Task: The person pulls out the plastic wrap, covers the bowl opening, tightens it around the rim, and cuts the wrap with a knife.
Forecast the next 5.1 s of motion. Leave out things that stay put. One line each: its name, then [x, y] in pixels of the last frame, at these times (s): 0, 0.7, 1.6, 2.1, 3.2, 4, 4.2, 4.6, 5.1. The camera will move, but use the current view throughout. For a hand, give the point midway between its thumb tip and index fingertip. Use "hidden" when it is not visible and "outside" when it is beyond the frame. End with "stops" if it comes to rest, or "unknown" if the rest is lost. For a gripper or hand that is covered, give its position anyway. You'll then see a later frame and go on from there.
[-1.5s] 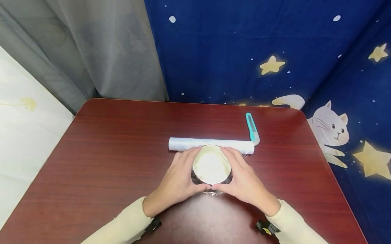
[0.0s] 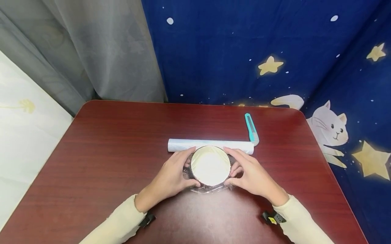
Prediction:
left hand: [195, 167] [200, 169] [199, 168] [198, 169] [188, 170] [189, 170] [189, 168] [188, 168] [186, 162]
right hand: [221, 167] [217, 183] [220, 169] [220, 168] [226, 136] [219, 143] [218, 143] [218, 142] [220, 140]

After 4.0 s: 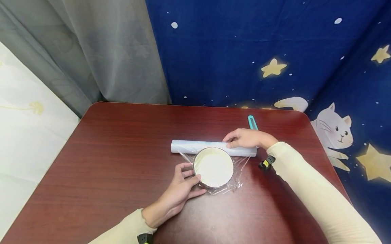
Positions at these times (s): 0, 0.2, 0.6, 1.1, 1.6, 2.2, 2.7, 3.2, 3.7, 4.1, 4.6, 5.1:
cream bowl with dark exterior: [213, 167] [214, 168] [213, 168] [212, 164] [211, 155] [209, 148] [208, 145] [209, 143] [209, 143] [205, 141] [203, 140] [199, 139]
roll of plastic wrap: [214, 146] [214, 145] [214, 145] [215, 144] [221, 139] [228, 142] [229, 145] stops
left hand: [192, 171] [192, 170] [191, 169] [189, 163] [188, 150] [190, 135] [192, 131] [193, 128] [194, 133] [190, 130] [188, 130] [184, 129]
right hand: [222, 145] [221, 145] [221, 144] [223, 142] [227, 140] [230, 145] [229, 151] [230, 153] [229, 152] [229, 144] [225, 139] [224, 138]

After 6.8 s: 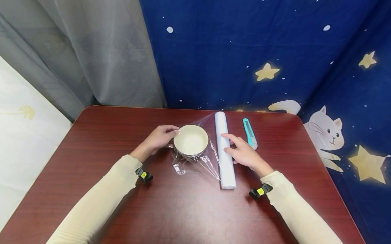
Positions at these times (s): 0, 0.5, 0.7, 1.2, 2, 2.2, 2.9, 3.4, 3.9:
left hand: [175, 132] [175, 131] [175, 132] [180, 122] [212, 125] stops
right hand: [220, 142] [220, 141] [220, 141] [220, 141] [224, 140] [237, 134] [248, 138] [251, 135] [247, 135]

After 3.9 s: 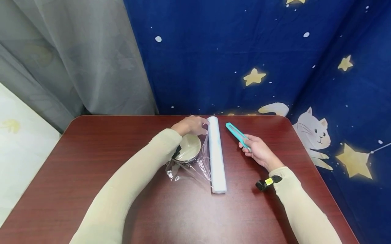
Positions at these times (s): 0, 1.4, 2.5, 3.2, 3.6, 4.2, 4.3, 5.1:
teal utility knife: [239, 137] [239, 126] [215, 132] [214, 131] [215, 131] [213, 131] stops
left hand: [205, 128] [205, 128] [204, 129] [201, 127] [199, 125] stops
right hand: [238, 138] [235, 132] [208, 134] [210, 135] [210, 134] [210, 130] [210, 129] [210, 133]

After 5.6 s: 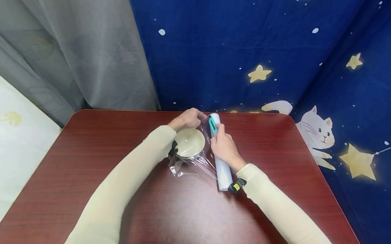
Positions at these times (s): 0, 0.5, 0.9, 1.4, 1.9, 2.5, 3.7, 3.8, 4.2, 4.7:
teal utility knife: [214, 131] [215, 131] [215, 129] [215, 129] [215, 129] [217, 130] [217, 131] [216, 131] [216, 133] [220, 137]
right hand: [212, 130] [212, 128] [212, 128] [212, 128] [212, 127] [214, 128] [215, 131] [214, 131] [215, 133] [219, 136]

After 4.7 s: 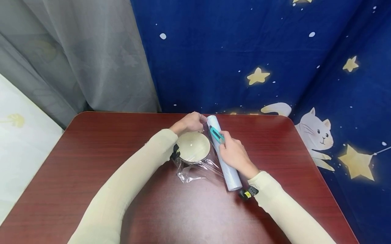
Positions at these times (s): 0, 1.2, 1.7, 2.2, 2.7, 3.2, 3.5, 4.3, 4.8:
teal utility knife: [219, 138] [228, 152] [233, 158] [237, 166] [245, 175] [250, 182] [253, 187] [260, 157] [260, 149]
left hand: [201, 126] [201, 126] [201, 125] [201, 125] [201, 125] [201, 125] [201, 125] [202, 124] [191, 126]
right hand: [218, 137] [225, 151] [229, 157] [237, 166] [244, 173] [250, 180] [253, 185] [258, 159] [257, 149]

